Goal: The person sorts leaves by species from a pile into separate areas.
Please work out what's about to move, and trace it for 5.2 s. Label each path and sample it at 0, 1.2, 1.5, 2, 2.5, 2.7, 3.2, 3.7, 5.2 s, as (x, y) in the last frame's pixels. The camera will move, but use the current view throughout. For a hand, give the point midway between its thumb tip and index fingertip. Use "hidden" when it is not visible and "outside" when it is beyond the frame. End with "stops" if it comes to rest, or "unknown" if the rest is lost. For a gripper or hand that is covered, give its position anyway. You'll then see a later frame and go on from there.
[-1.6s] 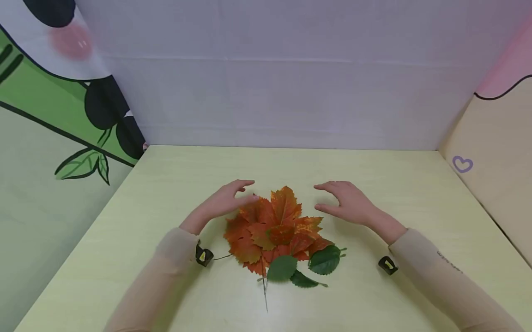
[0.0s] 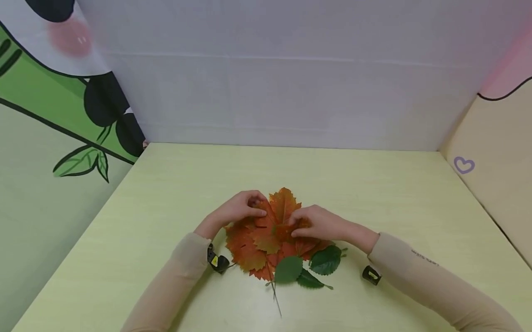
small orange oval leaf: hidden (324, 187) (335, 181) (357, 170) (374, 161) (380, 160) (392, 162) (398, 163) (400, 162)
right hand: (283, 233) (323, 189) (334, 181) (356, 170) (373, 160) (378, 160) (390, 161) (395, 162) (368, 166)

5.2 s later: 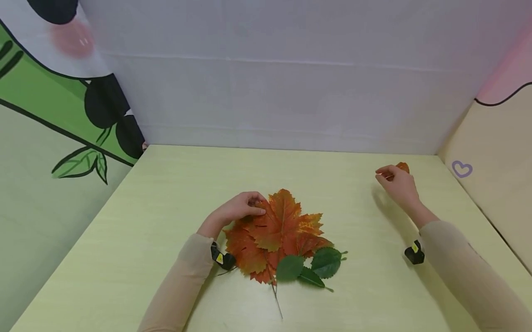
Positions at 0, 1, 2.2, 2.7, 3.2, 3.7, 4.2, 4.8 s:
small orange oval leaf: (306, 243) (306, 243) (308, 241) (308, 238) (311, 229) (319, 215) (345, 192) (365, 181)
right hand: (369, 173) (323, 218) (301, 243) (300, 237) (304, 231) (316, 211) (342, 192) (361, 182)

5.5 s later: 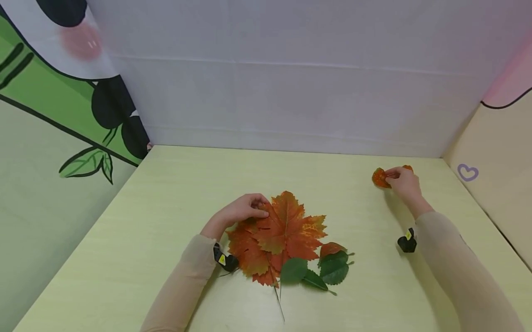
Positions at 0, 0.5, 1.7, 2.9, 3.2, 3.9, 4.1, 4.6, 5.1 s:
small orange oval leaf: (381, 178) (392, 175) stops
small orange oval leaf: (331, 248) (331, 248) (331, 248) (331, 248) (331, 248) (327, 247) (327, 246) (325, 242) (327, 235)
right hand: (377, 177) (388, 173) (396, 174) (350, 213) (344, 230) (333, 245) (330, 244) (323, 234) (323, 226)

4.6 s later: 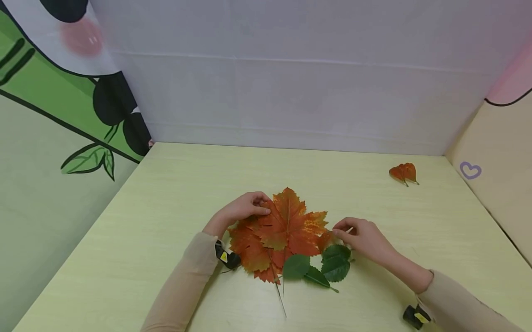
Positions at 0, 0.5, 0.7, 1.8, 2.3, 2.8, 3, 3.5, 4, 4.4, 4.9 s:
small orange oval leaf: (327, 240) (329, 233) (333, 230) (349, 200) (360, 185) (374, 176) (379, 171) (384, 170) (386, 173) (387, 178) (386, 178)
green serrated leaf: (337, 252) (345, 250) (351, 247) (356, 238) stops
right hand: (325, 232) (325, 224) (327, 220) (345, 192) (356, 179) (371, 169) (376, 166) (381, 165) (385, 167) (389, 172) (372, 183)

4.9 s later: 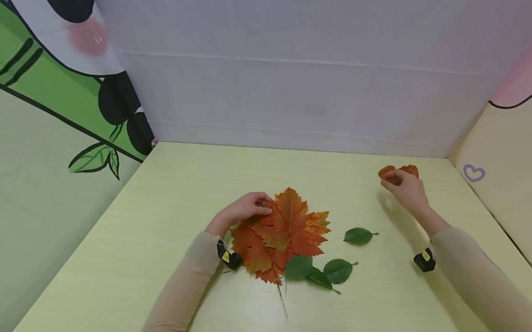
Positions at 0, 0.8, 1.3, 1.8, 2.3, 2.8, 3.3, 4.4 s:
green serrated leaf: (358, 237) (358, 237) (358, 237) (359, 236) (369, 222) (390, 208) (409, 201) (422, 199)
right hand: (374, 180) (354, 223) (353, 231) (356, 233) (368, 223) (387, 210) (405, 201) (422, 196)

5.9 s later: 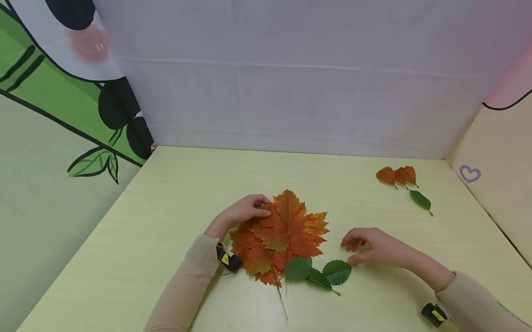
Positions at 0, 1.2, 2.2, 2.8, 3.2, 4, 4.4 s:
green serrated leaf: (337, 272) (342, 258) (372, 220) (392, 207) (403, 201) stops
right hand: (336, 253) (340, 256) (369, 221) (389, 208) (401, 204) (404, 202) (398, 202)

